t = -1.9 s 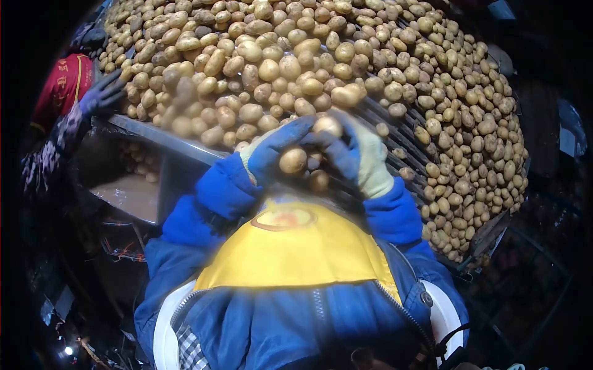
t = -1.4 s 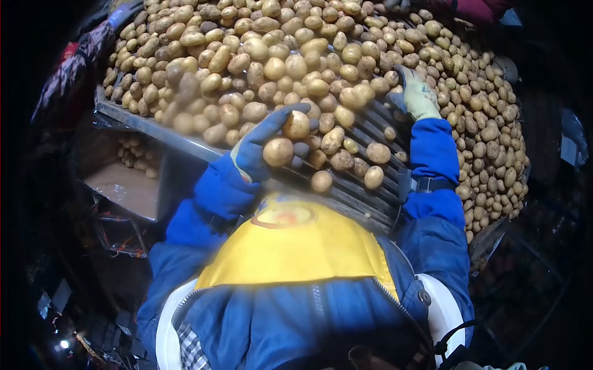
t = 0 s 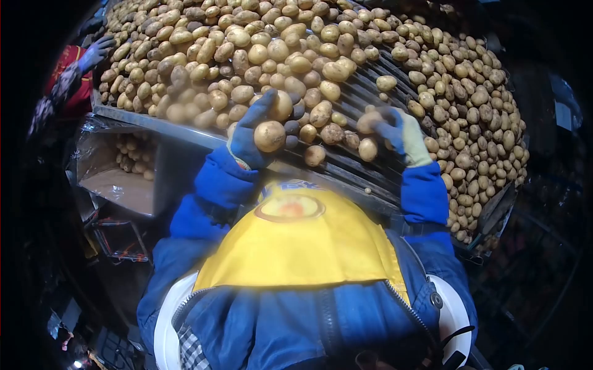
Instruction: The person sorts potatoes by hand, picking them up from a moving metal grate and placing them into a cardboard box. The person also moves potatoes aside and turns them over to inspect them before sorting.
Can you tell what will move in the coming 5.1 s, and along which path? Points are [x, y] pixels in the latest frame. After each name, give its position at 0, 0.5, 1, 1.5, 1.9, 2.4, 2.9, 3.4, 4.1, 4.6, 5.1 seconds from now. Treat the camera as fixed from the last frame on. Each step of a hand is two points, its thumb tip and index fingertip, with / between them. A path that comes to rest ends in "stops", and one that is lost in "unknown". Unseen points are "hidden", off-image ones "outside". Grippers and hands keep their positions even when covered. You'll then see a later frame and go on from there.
round yellow potato: [270, 136] [272, 136] [271, 136] [273, 134] [222, 150] [135, 192] [118, 205] hidden hidden hidden hidden
pale yellow potato: [280, 105] [283, 106] [281, 105] [278, 105] [217, 122] [132, 168] hidden hidden hidden hidden hidden
brownish oval potato: [370, 122] [383, 139] [366, 138] [364, 131] [304, 104] hidden hidden hidden hidden hidden hidden
oval yellow potato: [368, 149] [368, 149] [356, 156] [345, 143] [329, 125] hidden hidden hidden hidden hidden hidden
small yellow potatoes: hidden hidden hidden hidden hidden hidden hidden hidden [340, 77] [342, 68] [371, 71]
left hand: [265, 90]/[294, 95] [268, 93]/[297, 98] [267, 92]/[295, 96] [258, 93]/[294, 98] [198, 123]/[225, 108] [118, 195]/[125, 183] [113, 215]/[110, 204] [96, 207]/[95, 203] [276, 108]/[282, 99] [279, 92]/[299, 98] [316, 135]/[323, 112]
right hand: [373, 123]/[377, 114] [379, 163]/[392, 133] [356, 171]/[371, 126] [359, 143]/[365, 120] [327, 97]/[298, 90] [117, 162]/[120, 140] [156, 169]/[149, 152] [183, 131]/[171, 115] [330, 91]/[340, 68] [334, 88]/[337, 71] [373, 77]/[371, 65]

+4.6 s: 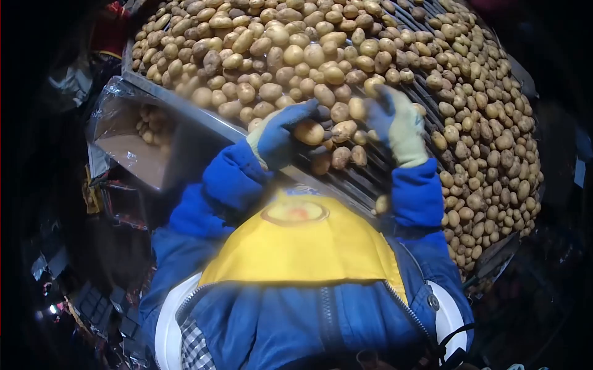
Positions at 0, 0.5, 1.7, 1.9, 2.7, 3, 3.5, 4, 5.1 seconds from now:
oval tan potato: [309, 132] hidden [264, 149] [206, 155] hidden hidden hidden hidden hidden
long speckled potato: [344, 130] hidden [277, 113] [200, 122] hidden hidden hidden hidden hidden
small yellow potatoes: [373, 87] [402, 96] [408, 120] [311, 104] hidden hidden hidden hidden hidden
left hand: [307, 100]/[325, 109] [335, 148]/[346, 127] [251, 101]/[287, 90] [176, 128]/[199, 107] [199, 99]/[190, 80] [281, 116]/[283, 84] [256, 68]/[253, 46] [272, 96]/[262, 69] [267, 95]/[257, 73]
right hand: [362, 106]/[368, 89] [403, 103]/[404, 89] [398, 128]/[404, 111] [303, 102]/[298, 89] [262, 100]/[275, 71] [315, 102]/[323, 63] [294, 38]/[301, 12] [343, 68]/[357, 44] [441, 89]/[448, 82]

